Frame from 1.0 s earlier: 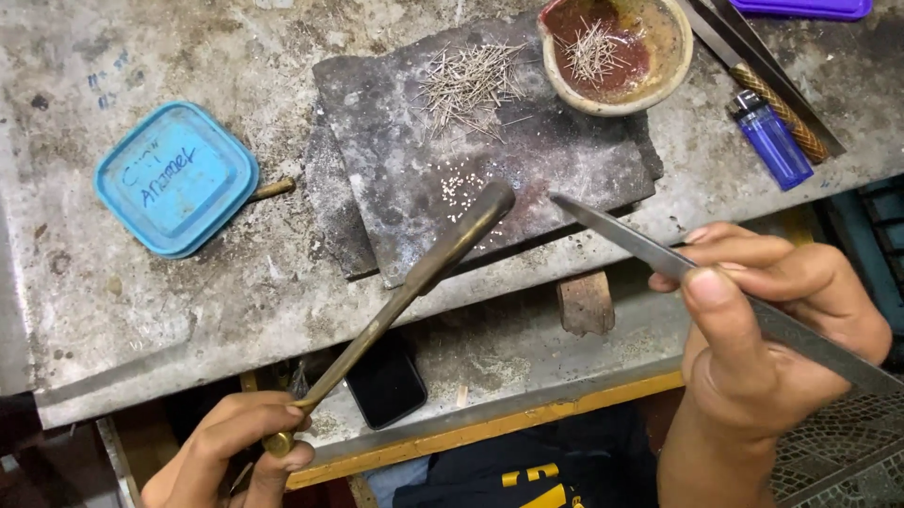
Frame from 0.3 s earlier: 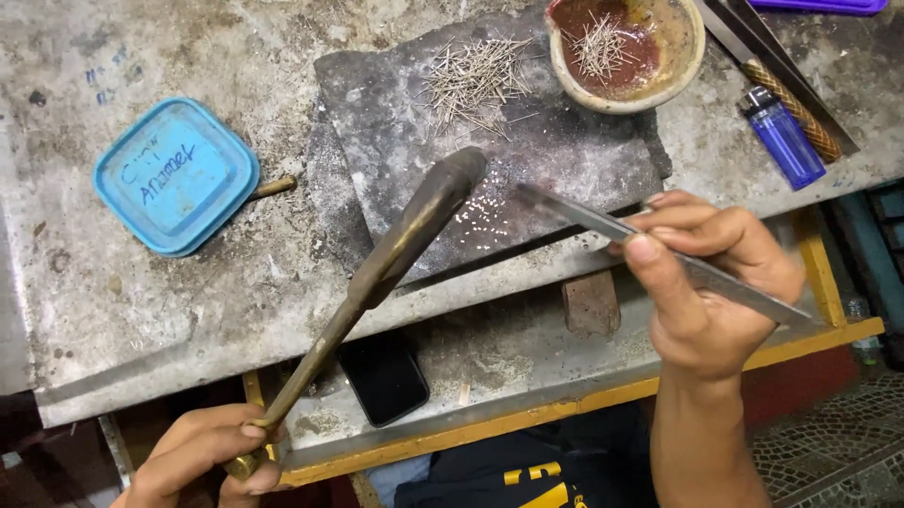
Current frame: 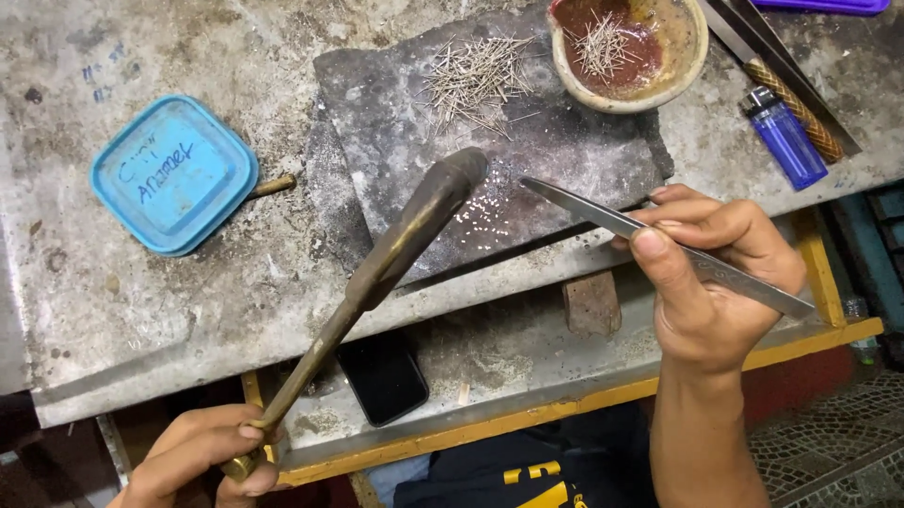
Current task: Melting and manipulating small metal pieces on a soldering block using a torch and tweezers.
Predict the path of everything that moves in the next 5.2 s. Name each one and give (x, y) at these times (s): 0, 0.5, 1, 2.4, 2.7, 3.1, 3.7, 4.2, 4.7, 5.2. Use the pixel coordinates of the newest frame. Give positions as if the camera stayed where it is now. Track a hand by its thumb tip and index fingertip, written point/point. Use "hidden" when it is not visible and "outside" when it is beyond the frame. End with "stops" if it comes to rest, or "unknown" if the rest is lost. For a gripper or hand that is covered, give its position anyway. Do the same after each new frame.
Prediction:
brass gas torch: (356, 306) (390, 320) (393, 314) (400, 311) (400, 312) (401, 312) (375, 305) (316, 296) stops
long steel tweezers: (668, 247) (680, 247) (675, 238) (674, 239) (673, 240) (675, 239) (766, 173) (764, 264) (757, 213) (774, 198)
left hand: (271, 459)/(261, 433) (282, 445)/(279, 424) (294, 431)/(288, 410) (297, 428)/(293, 407) (296, 425)/(296, 409) (301, 426)/(296, 408) (251, 446)/(268, 422) (253, 461)/(247, 441) (244, 461)/(243, 440) (250, 471)/(245, 435)
right hand: (645, 228)/(669, 239) (657, 233)/(687, 240) (658, 223)/(687, 231) (655, 222)/(681, 233) (653, 222)/(680, 233) (655, 222)/(683, 232) (748, 149)/(779, 170) (715, 224)/(769, 243) (728, 188)/(753, 213) (736, 174)/(770, 201)

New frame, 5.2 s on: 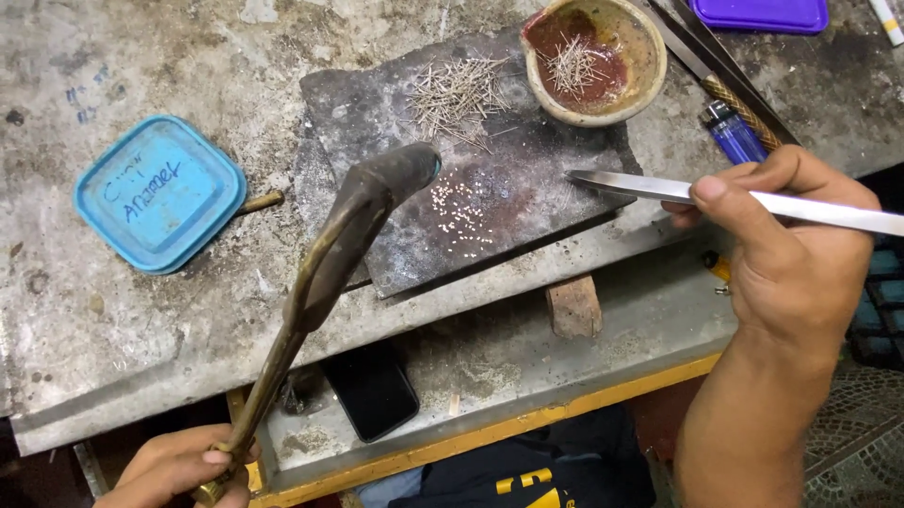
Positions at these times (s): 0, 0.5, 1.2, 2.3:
brass gas torch: (308, 308) (324, 305) (379, 326) (386, 318)
long steel tweezers: (737, 200) (751, 82) (668, 202) (653, 203)
left hand: (244, 490)/(239, 452) (241, 473)/(243, 452) (292, 464)/(277, 433) (299, 438)/(295, 417)
right hand: (702, 179)/(734, 203) (643, 95)/(708, 119) (643, 197)/(667, 194) (627, 196)/(652, 196)

